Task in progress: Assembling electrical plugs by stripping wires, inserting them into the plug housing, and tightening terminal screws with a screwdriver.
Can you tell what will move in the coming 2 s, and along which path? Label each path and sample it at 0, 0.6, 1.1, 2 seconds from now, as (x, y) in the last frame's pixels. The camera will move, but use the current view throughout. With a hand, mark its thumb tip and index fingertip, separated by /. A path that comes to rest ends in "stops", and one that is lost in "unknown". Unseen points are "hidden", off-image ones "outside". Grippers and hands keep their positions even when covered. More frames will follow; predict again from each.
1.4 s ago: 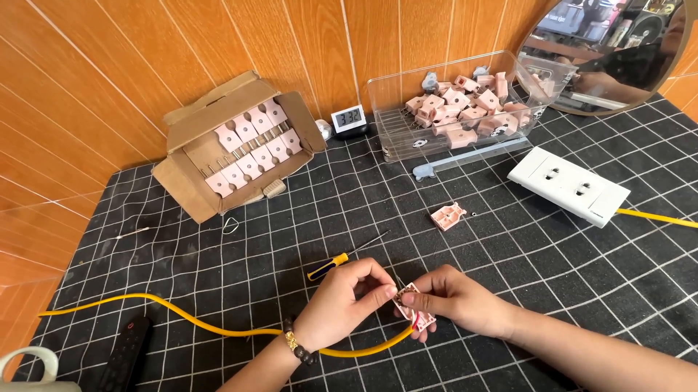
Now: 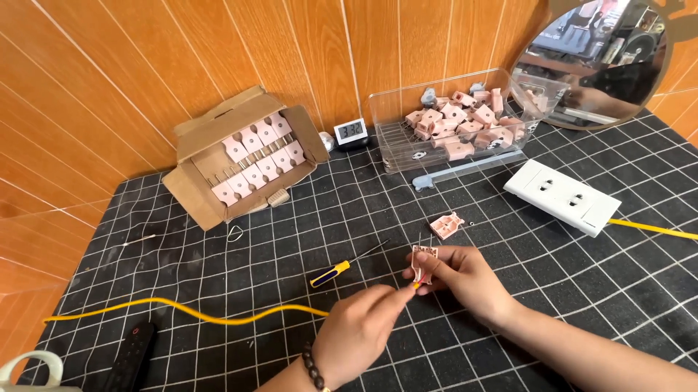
pink plug housing with metal prongs: (424, 262) (422, 268) (419, 290) (417, 282)
pink plug cover: (446, 225) (446, 225) (454, 221) (385, 266)
left hand: (396, 306)/(412, 289) (420, 323)/(420, 302) (454, 227)/(459, 226) (375, 273)/(387, 251)
right hand: (418, 255)/(405, 264) (417, 263)/(407, 274) (411, 292)/(407, 304) (412, 277)/(404, 294)

